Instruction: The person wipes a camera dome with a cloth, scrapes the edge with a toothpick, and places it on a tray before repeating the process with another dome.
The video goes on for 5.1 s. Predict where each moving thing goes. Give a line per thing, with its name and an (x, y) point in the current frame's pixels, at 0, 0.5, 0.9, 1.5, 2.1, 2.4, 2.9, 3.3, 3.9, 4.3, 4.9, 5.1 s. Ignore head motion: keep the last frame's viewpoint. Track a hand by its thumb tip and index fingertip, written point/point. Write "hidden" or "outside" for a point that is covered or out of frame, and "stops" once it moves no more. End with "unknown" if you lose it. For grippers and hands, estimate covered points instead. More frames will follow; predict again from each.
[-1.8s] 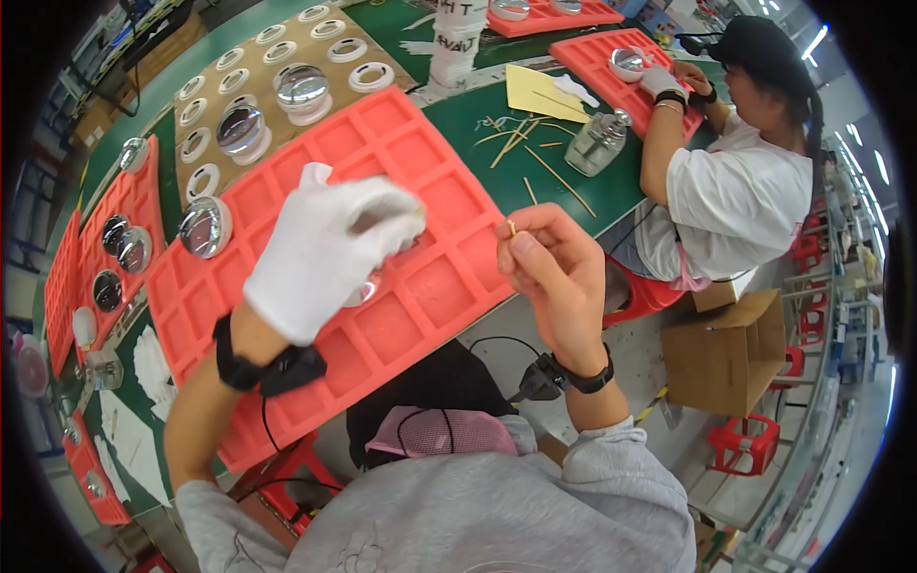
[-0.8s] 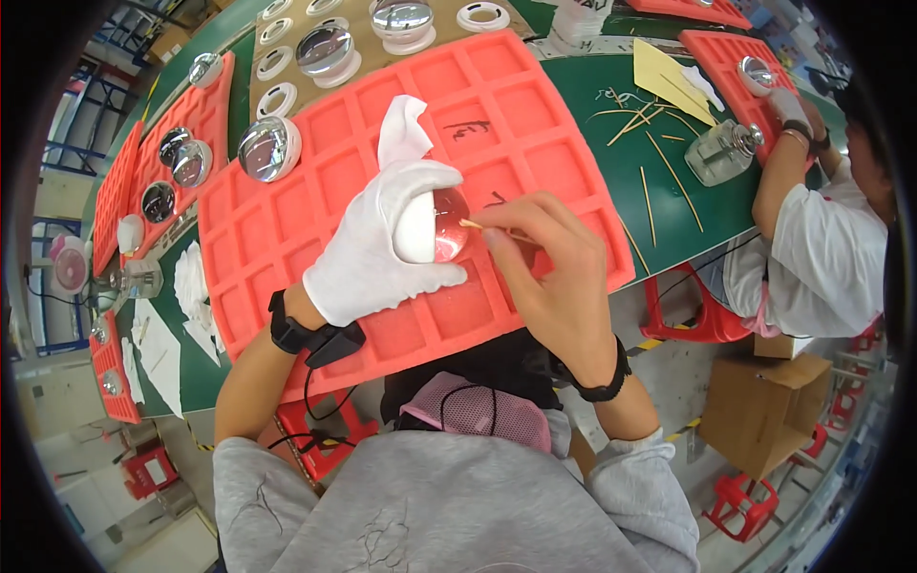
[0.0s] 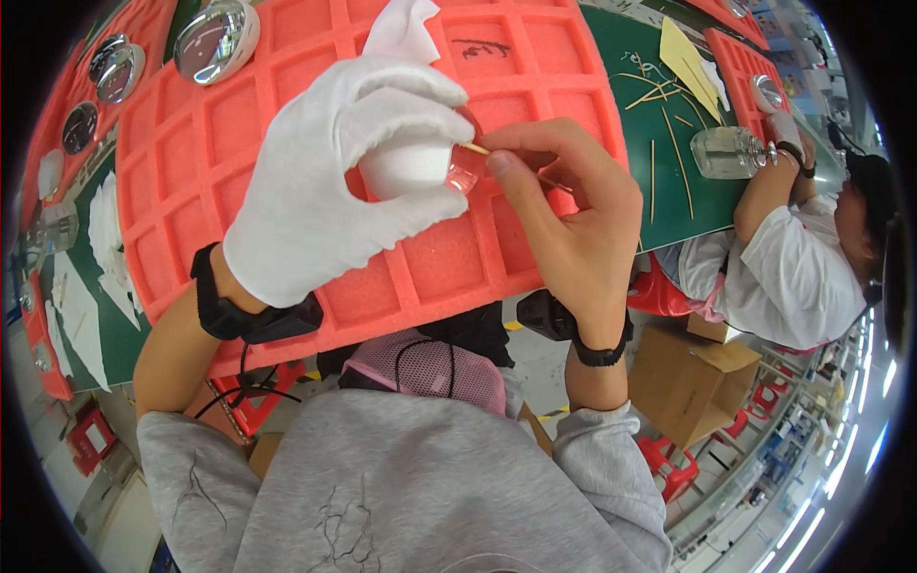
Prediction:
white and clear spherical camera dome: (420, 155) (421, 153) (421, 156) (422, 154) (418, 157) (422, 154) (418, 155) (421, 164) (431, 156) (435, 161) (468, 148) (472, 145)
thin wooden toothpick: (504, 159) (490, 147) (503, 156) (511, 160) (507, 158) (515, 149) (504, 157) (499, 149) (481, 151) (501, 169) (510, 145) (522, 137)
left hand: (426, 194)/(450, 129) (429, 186)/(458, 132) (406, 149)/(435, 120) (413, 132)/(423, 123) (399, 117)/(417, 104) (401, 121)/(429, 98) (398, 135)/(430, 119) (397, 134)/(428, 110) (399, 112)/(414, 96) (409, 123)/(415, 99) (455, 193)/(472, 105) (457, 188)/(473, 98)
right hand: (498, 163)/(495, 144) (491, 155)/(496, 133) (491, 152)/(501, 130) (485, 155)/(500, 141) (474, 147)/(484, 123) (488, 143)/(497, 122) (470, 155)/(476, 135) (464, 150)/(469, 129) (498, 160)/(486, 140) (511, 167)/(501, 147) (509, 155)/(515, 135) (521, 144)/(521, 128)

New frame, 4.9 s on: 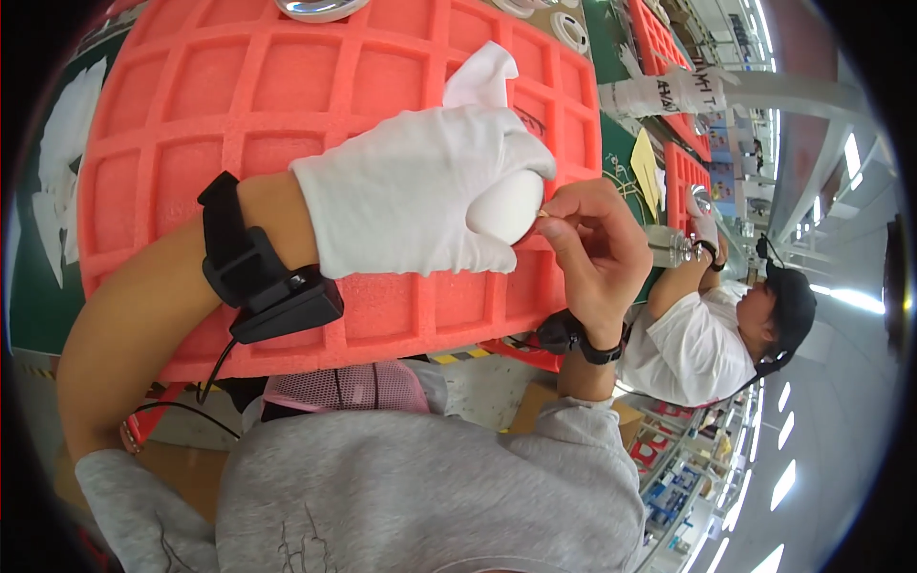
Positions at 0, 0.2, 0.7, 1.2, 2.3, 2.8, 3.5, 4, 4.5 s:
white and clear spherical camera dome: (507, 205) (514, 204) (523, 205) (510, 209) (490, 229) (483, 218) (439, 182) stops
thin wooden toothpick: (543, 215) (553, 211) (558, 208) (544, 215) (533, 231) (559, 223) (502, 172) (483, 144) (500, 162)
left hand: (486, 242)/(536, 174) (490, 238)/(544, 170) (501, 242)/(551, 175) (489, 247)/(532, 185) (466, 266)/(520, 186) (462, 255)/(517, 176) (278, 542)/(255, 439) (258, 334)/(249, 318) (287, 371)/(279, 356)
right hand: (537, 222)/(553, 210) (547, 215)/(559, 205) (555, 208)/(569, 200) (549, 207)/(559, 201) (531, 236)/(549, 221) (549, 223)/(561, 208) (521, 187)/(512, 171) (498, 165)/(482, 162) (513, 177)/(497, 175)

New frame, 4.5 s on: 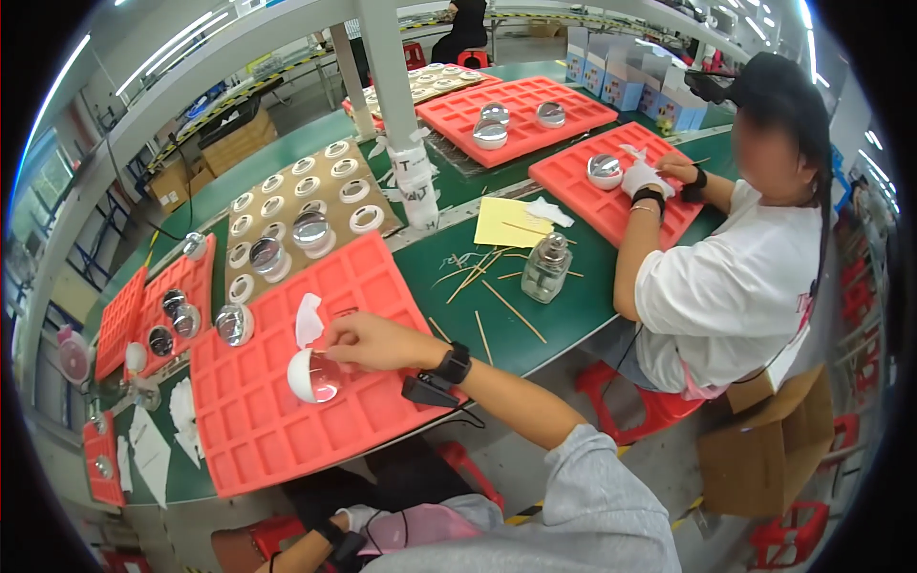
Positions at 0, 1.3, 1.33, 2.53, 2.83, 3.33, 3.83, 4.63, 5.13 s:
white and clear spherical camera dome: (314, 375) (327, 373) (327, 372) (298, 335) (300, 333) (296, 334) (298, 334) (305, 332) (295, 336)
thin wooden toothpick: (319, 352) (338, 360) (338, 357) (313, 298) (307, 310) (311, 314) (297, 316) (306, 316) (313, 313)
left hand: (390, 528)/(388, 522) (202, 508)/(213, 522) (200, 453)/(213, 481) (288, 348)/(288, 331) (287, 336)/(284, 327) (284, 331)/(281, 321) (281, 327)/(283, 321) (282, 316)/(289, 313) (296, 345)/(290, 313)
right hand: (327, 354)/(334, 356) (341, 405)/(324, 345) (342, 404)/(326, 344) (311, 296)/(303, 292) (317, 304)/(308, 302) (313, 313)/(306, 307) (300, 318)/(285, 316) (312, 315)/(296, 314) (317, 312)/(304, 311)

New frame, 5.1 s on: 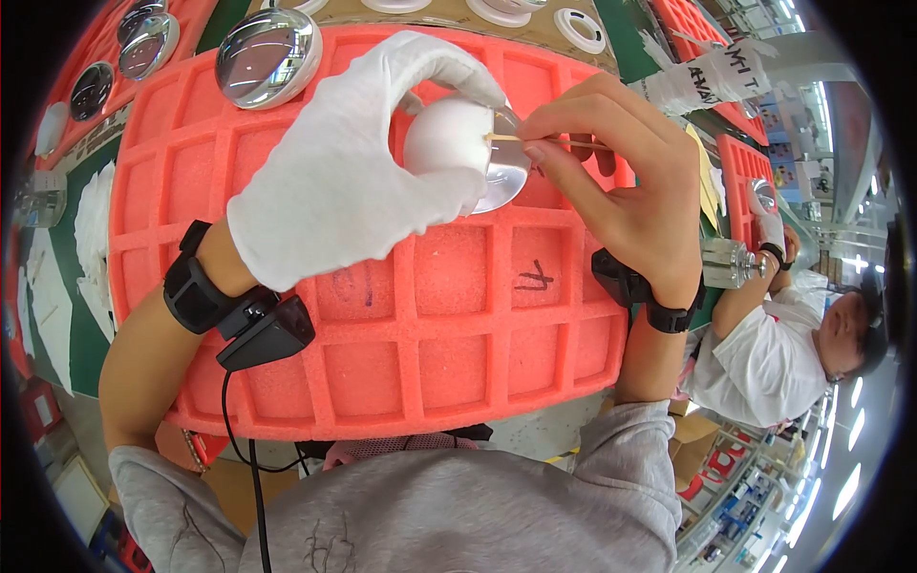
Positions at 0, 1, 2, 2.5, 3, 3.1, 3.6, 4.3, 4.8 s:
thin wooden toothpick: (549, 142) (568, 148) (533, 151) (547, 147) (540, 144) (543, 143) (503, 134) (545, 139) (498, 127)
left hand: (457, 177)/(487, 103) (459, 164)/(491, 83) (437, 132)/(462, 117) (449, 141)/(464, 129) (452, 135)/(463, 126) (454, 132)/(465, 123) (465, 121)/(470, 115) (475, 122)/(481, 110) (468, 93)/(472, 81)
right hand: (546, 141)/(537, 128) (548, 144)/(549, 110) (551, 157)/(546, 145) (545, 154)/(544, 141) (543, 147)/(542, 135) (542, 147)/(540, 134) (537, 140)/(535, 124) (539, 140)/(522, 123) (554, 142)/(517, 126)

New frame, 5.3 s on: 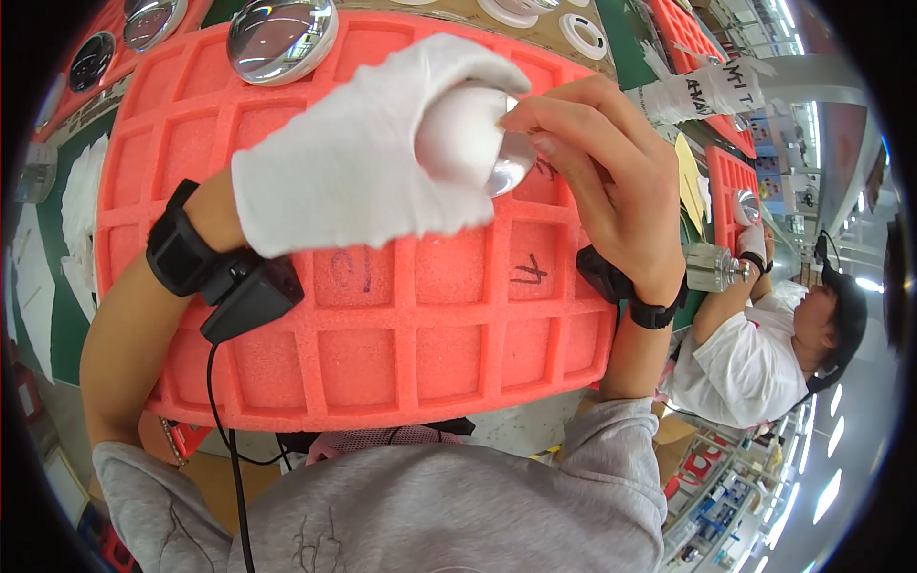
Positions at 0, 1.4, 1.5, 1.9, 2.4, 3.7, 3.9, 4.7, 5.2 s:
thin wooden toothpick: (504, 126) (508, 125) (508, 131) (484, 129) (496, 135) (511, 136) (509, 136) (509, 145) (539, 157)
left hand: (480, 169)/(506, 91) (518, 186)/(507, 88) (498, 198)/(512, 89) (463, 196)/(492, 90) (462, 197)/(500, 86) stops
right hand: (550, 138)/(523, 121) (548, 133)/(527, 115) (549, 136)/(523, 118) (528, 138)/(504, 126) (534, 143)/(519, 127) (535, 144)/(539, 133) (536, 146)/(538, 135) (528, 157)/(554, 148) (528, 160)/(548, 153)

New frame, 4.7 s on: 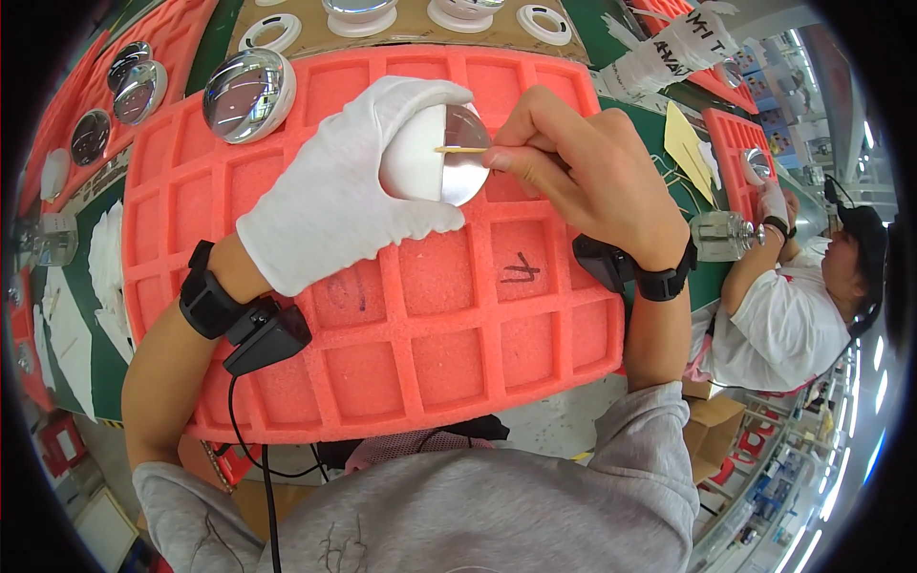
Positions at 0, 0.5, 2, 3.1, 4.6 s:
thin wooden toothpick: (470, 150) (503, 156) (478, 154) (474, 152) (476, 137)
left hand: (439, 213)/(470, 103) (439, 214)/(471, 102) (432, 203)/(464, 100) (429, 195)/(468, 99) (428, 223)/(448, 107)
right hand: (492, 158)/(515, 143) (492, 161)/(511, 150) (494, 161)/(512, 152) (507, 149)/(509, 140) (501, 141)/(506, 130)

